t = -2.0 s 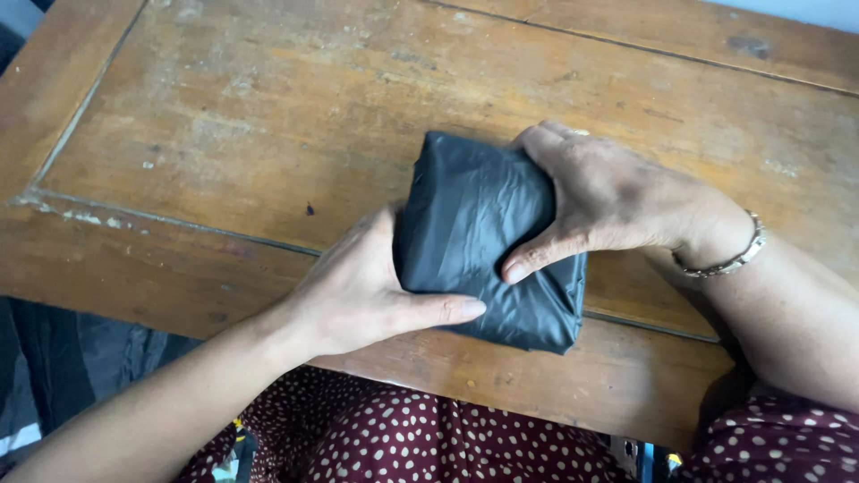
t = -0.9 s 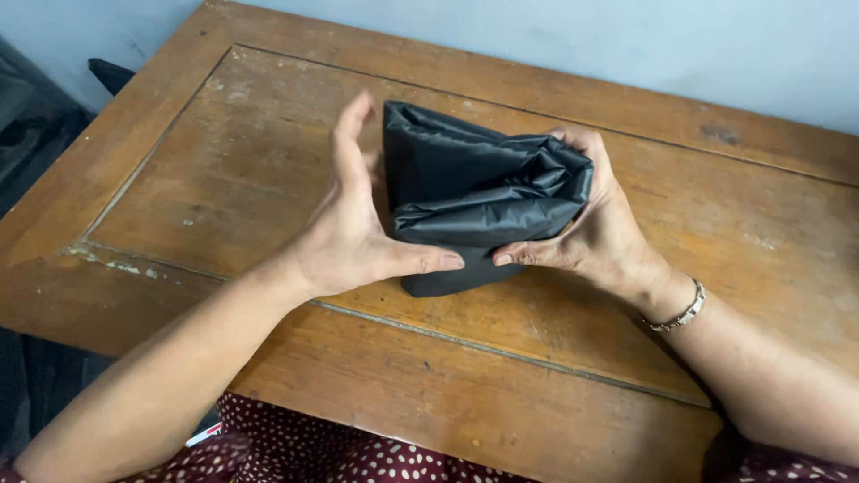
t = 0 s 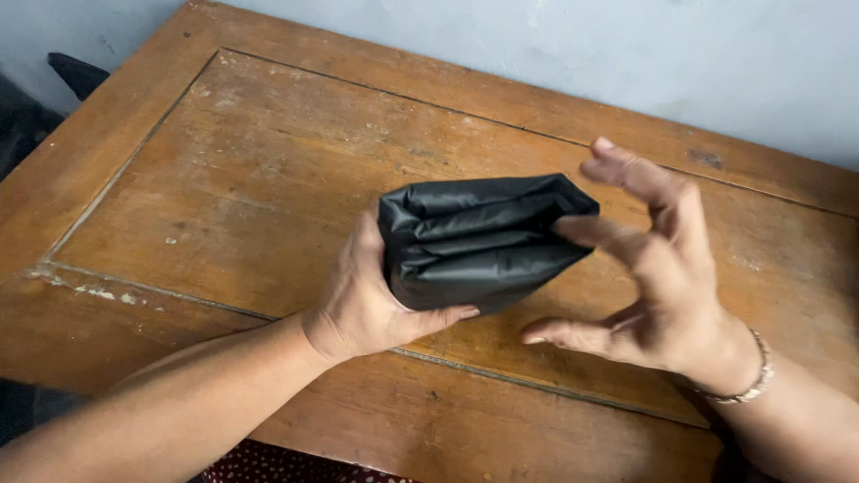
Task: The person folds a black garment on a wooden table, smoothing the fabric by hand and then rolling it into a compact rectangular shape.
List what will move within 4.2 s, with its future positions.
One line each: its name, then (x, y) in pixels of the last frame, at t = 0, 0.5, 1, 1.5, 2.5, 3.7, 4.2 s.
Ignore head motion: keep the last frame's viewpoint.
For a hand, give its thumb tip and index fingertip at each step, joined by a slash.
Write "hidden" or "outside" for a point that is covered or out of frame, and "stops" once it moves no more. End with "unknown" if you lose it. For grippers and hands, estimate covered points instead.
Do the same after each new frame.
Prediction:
folded black garment: (483, 244) (487, 250) (502, 252) (527, 289) (550, 294) (546, 294) (539, 270)
left hand: (471, 315)/(423, 210) (476, 310)/(425, 229) (489, 327)/(425, 253) (496, 366)/(472, 296) (519, 365)/(457, 252) (495, 359)/(484, 260) (482, 335)/(471, 261)
right hand: (531, 345)/(574, 221) (552, 267)/(576, 238) (527, 379)/(562, 273) (472, 391)/(525, 344) (621, 140)/(583, 195) (614, 148)/(580, 191) (621, 139)/(585, 179)

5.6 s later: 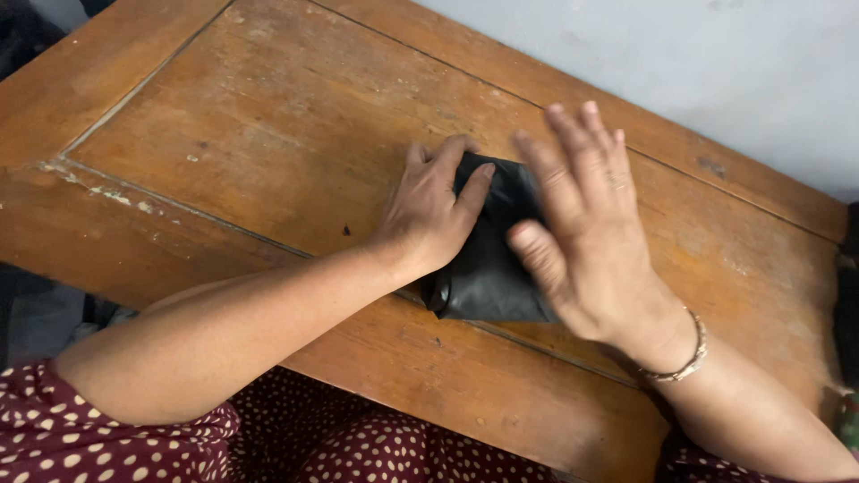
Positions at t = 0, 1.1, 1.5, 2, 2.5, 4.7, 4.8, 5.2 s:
left hand: (488, 178)/(480, 161) (581, 245)/(549, 159) (552, 251)/(557, 179) (540, 268)/(555, 180) (537, 261)/(549, 190) (561, 291)/(509, 173) (560, 293)/(526, 179) (548, 306)/(531, 158)
right hand: (518, 240)/(523, 143) (482, 270)/(485, 180) (551, 281)/(549, 176) (506, 272)/(526, 164) (603, 202)/(553, 172) unknown

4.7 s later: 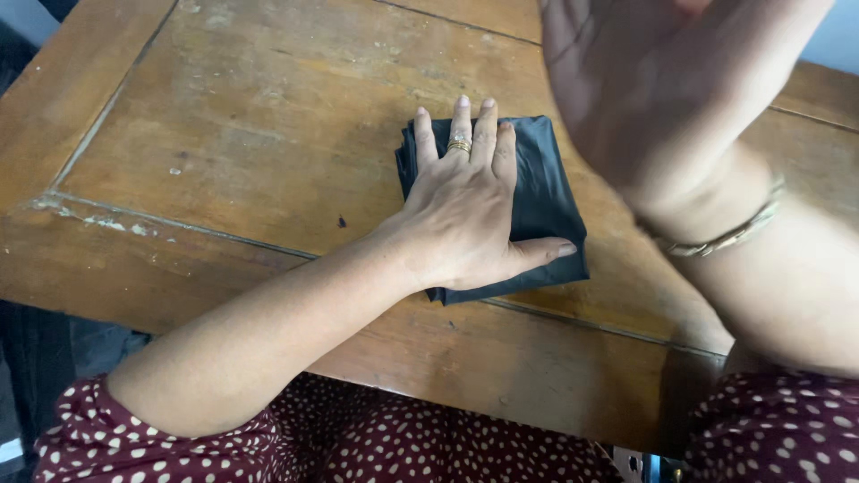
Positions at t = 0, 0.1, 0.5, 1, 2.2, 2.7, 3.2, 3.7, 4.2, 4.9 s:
folded black garment: (497, 208) (495, 209) (487, 206) (490, 215) (498, 197) (509, 167) (475, 171) (496, 213) (523, 265) (525, 260)
left hand: (577, 254)/(505, 130) (575, 256)/(525, 133) (564, 271)/(526, 109) (464, 195)/(494, 129) (459, 194)/(420, 160) (445, 221)/(472, 123) (467, 213)/(461, 180) (504, 198)/(478, 113) (543, 259)/(508, 165) (522, 263)/(485, 164)

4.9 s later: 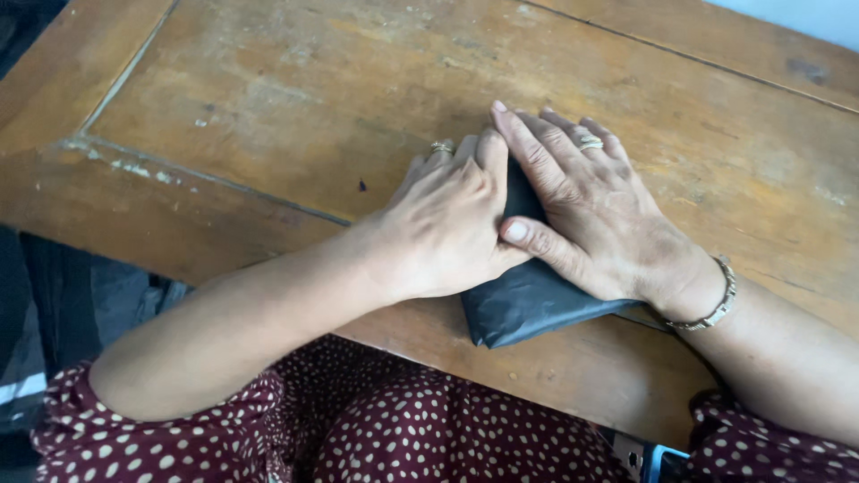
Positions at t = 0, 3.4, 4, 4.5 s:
folded black garment: (540, 241) (512, 202) (474, 183) (436, 153)
black pouch with yellow zipper: hidden (349, 77) (292, 48) (310, 75)
left hand: (538, 243)/(500, 139) (225, 27)/(198, 29) (352, 112)/(334, 110) (374, 132)/(357, 125)
right hand: (507, 242)/(502, 121) (510, 170)/(491, 106) (461, 151)/(443, 91) (426, 154)/(416, 123)

